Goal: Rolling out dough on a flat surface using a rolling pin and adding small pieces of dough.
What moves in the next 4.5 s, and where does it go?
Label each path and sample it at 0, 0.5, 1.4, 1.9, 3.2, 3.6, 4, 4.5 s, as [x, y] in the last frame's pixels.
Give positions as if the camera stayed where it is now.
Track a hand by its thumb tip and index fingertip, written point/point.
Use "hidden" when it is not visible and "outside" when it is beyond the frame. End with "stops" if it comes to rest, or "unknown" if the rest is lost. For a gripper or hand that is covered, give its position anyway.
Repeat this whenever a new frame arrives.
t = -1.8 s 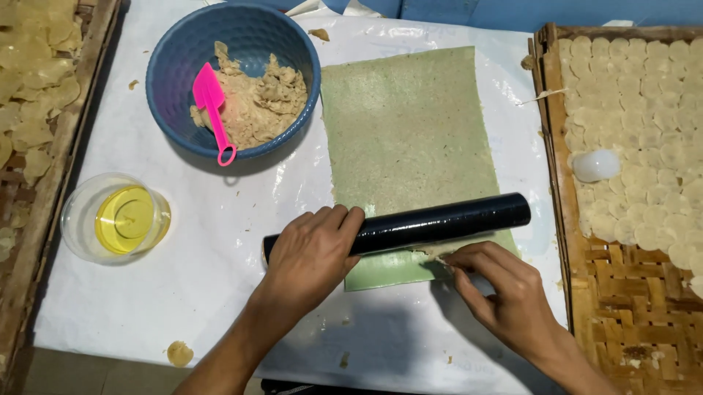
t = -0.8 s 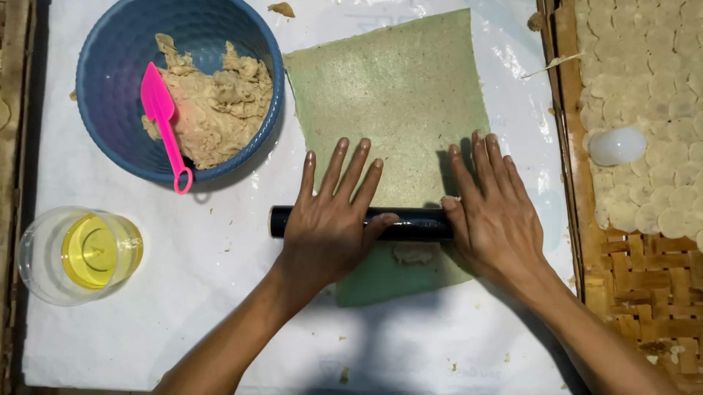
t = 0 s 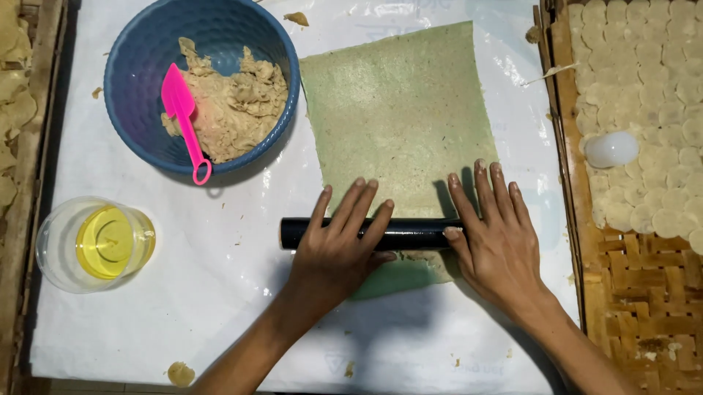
black rolling pin: [402, 235] [403, 240] [409, 228] [409, 205] [403, 283] [401, 314] [399, 323] [429, 290]
small piece of dough: [420, 258] [420, 258] [420, 258] [420, 258] [420, 258] [420, 258] [420, 258] [426, 274]
left hand: [393, 256]/[390, 203] [379, 252]/[399, 215] [410, 236]/[387, 173] [410, 174]/[376, 118] [395, 309]/[375, 255] [377, 335]/[367, 302] [379, 343]/[367, 310] [364, 344]/[360, 308]
right hand: [445, 227]/[453, 176] [458, 254]/[475, 196] [453, 217]/[475, 165] [462, 162]/[481, 121] [447, 302]/[475, 258] [451, 358]/[468, 314] [473, 342]/[482, 316] [426, 341]/[447, 307]

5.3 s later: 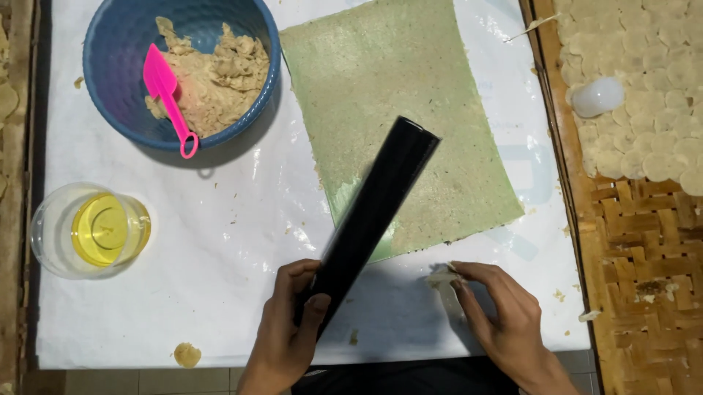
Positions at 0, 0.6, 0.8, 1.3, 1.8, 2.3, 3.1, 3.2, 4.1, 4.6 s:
black rolling pin: [366, 223] [355, 205] [364, 193] [413, 173] [417, 218] [413, 202] [406, 222] [405, 229] [398, 266] [387, 298]
green sheet covered in thin dough: [398, 118] [398, 118] [398, 118] [416, 125] [413, 131] stops
small piece of dough: [442, 278] [389, 222] [389, 224] [423, 230] stops
left hand: [321, 299]/[320, 263] [315, 280]/[306, 246] [323, 267]/[306, 235] [367, 232]/[338, 179] [380, 224]/[403, 193] [412, 196]/[398, 144] [403, 235]/[386, 178] [396, 256]/[381, 196] [408, 261]/[385, 203] [368, 316]/[368, 275]
right hand: [457, 289]/[456, 267] [401, 222]/[404, 214] [403, 240]/[401, 209] [411, 280]/[393, 266] [466, 221]/[486, 166] [465, 216]/[483, 150] [454, 252]/[477, 195] [446, 268]/[471, 217] [451, 280]/[481, 226] [449, 348]/[468, 295]

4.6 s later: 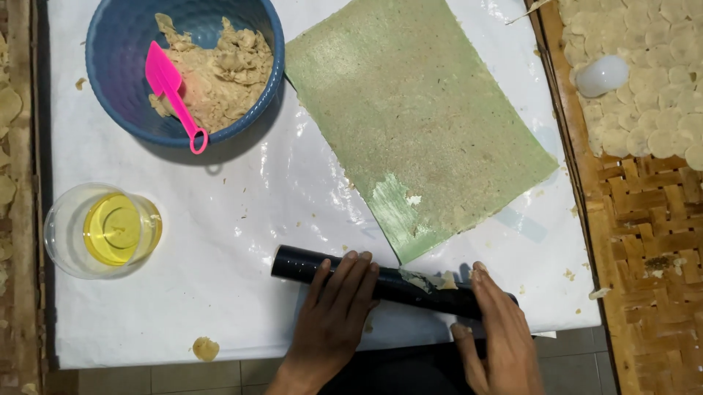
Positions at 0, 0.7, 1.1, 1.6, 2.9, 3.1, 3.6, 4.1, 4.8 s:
black rolling pin: [393, 285] [396, 294] [397, 292] [396, 291] [398, 300] [395, 281] [400, 243] [396, 222] [410, 269]
small piece of dough: [444, 281] [402, 287] [432, 233] [430, 229] [426, 229] [429, 227] hidden hidden hidden
left hand: [376, 304]/[373, 264] [373, 311]/[379, 279] [374, 305]/[380, 273] [391, 305]/[381, 267] [380, 307]/[383, 277] [388, 293]/[385, 259] [407, 260]/[388, 223] [409, 237]/[373, 179] [387, 288]/[381, 250]
right hand: [457, 330]/[474, 277] [410, 313]/[403, 283] [437, 239]/[437, 230] [440, 258]/[432, 219] [446, 246]/[432, 224] [466, 244]/[465, 218] [448, 212]/[449, 184] [434, 182]/[442, 132] [473, 324]/[471, 272]

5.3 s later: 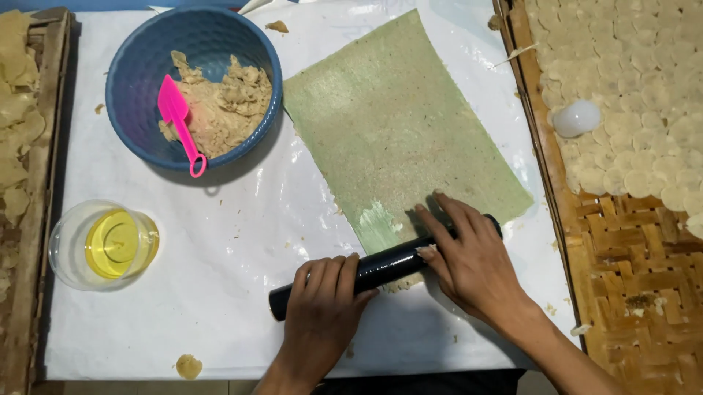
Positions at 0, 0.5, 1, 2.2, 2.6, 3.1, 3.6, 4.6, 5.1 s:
black rolling pin: [387, 267] [370, 219] [400, 279] [374, 224] [425, 284] [438, 299] [377, 241] [361, 232] [358, 234]
small clump of dough scraps: hidden hidden hidden hidden hidden hidden [477, 232] [461, 257] [442, 265]
left hand: [378, 291]/[355, 257] [354, 211]/[318, 170] [397, 347]/[377, 303] [359, 257]/[315, 207] [439, 372]/[410, 311] [405, 355]/[395, 306] [369, 325]/[348, 281] [362, 321]/[343, 282] [363, 318]/[341, 282]
right hand: [420, 248]/[420, 205] [381, 173]/[388, 123] [452, 317]/[449, 261] [340, 205]/[344, 147] [425, 311]/[433, 256] [488, 333]/[489, 294] [490, 277]/[482, 233] [457, 299]/[463, 259] [434, 306]/[441, 270]

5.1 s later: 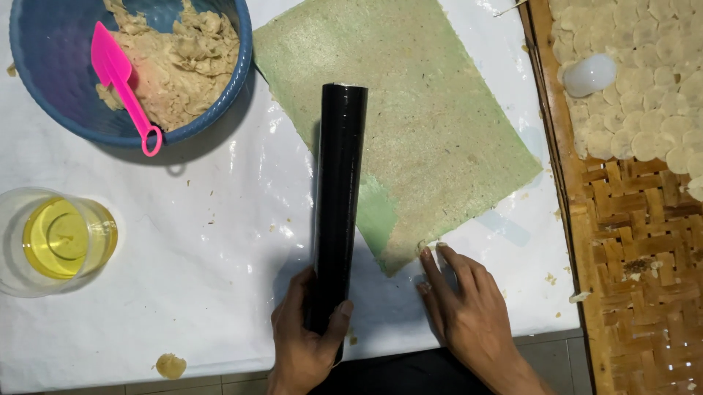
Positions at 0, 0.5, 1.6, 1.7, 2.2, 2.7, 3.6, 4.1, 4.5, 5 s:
black rolling pin: [336, 217] [336, 217] [339, 220] [336, 222] [338, 220] [338, 223] [331, 216] [331, 210] [330, 203] [327, 197]
small clump of dough scraps: [427, 246] [416, 256] [489, 245] [500, 230] [421, 266] [404, 266] [359, 178] [342, 156] [348, 153] [347, 177]
left hand: [346, 307]/[320, 270] [345, 306]/[323, 269] [350, 306]/[327, 269] [348, 306]/[328, 268] [350, 307]/[329, 270] [350, 308]/[328, 271] [345, 305]/[320, 267] [347, 293]/[323, 263] [348, 285]/[324, 257] [342, 284]/[320, 246]
right hand: [420, 288]/[426, 251] [410, 297]/[412, 260] [481, 248]/[489, 244] [490, 236]/[500, 226] [420, 298]/[424, 270] [407, 280]/[407, 259] [373, 193]/[378, 182] [366, 181]/[358, 165] [368, 174]/[372, 167] [371, 194]/[359, 167]

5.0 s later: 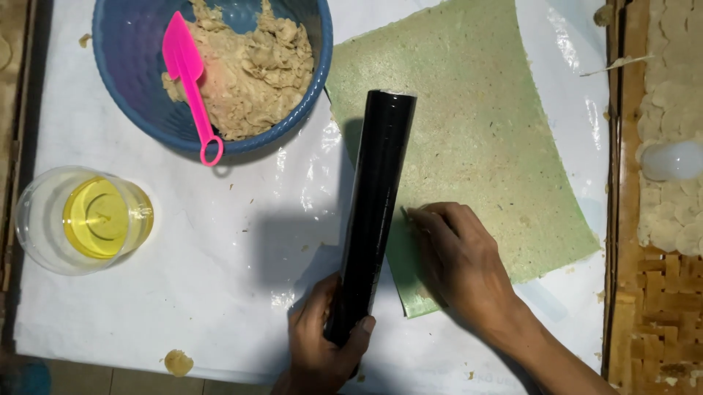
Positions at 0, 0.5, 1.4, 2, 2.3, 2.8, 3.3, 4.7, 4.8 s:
black rolling pin: [367, 228] [396, 223] [389, 197] [390, 196] [401, 225] [392, 216] [406, 238] [425, 270] [422, 254]
small clump of dough scraps: [411, 234] [407, 264] [382, 243] [382, 243] [382, 243] [382, 243] hidden hidden hidden
left hand: [365, 324]/[349, 278] [343, 287]/[330, 240] [368, 202]/[322, 153] [365, 188]/[316, 141] [383, 258]/[344, 202] [371, 198]/[329, 144] [397, 253]/[355, 195] [438, 350]/[391, 283] [428, 308]/[385, 241]
right hand: [417, 241]/[412, 210] [428, 258]/[428, 244] [392, 136]/[407, 73] [396, 123]/[419, 58] [414, 197]/[433, 134] [394, 191]/[419, 120] [420, 198]/[436, 137] [452, 309]/[467, 245] [446, 271]/[460, 208]

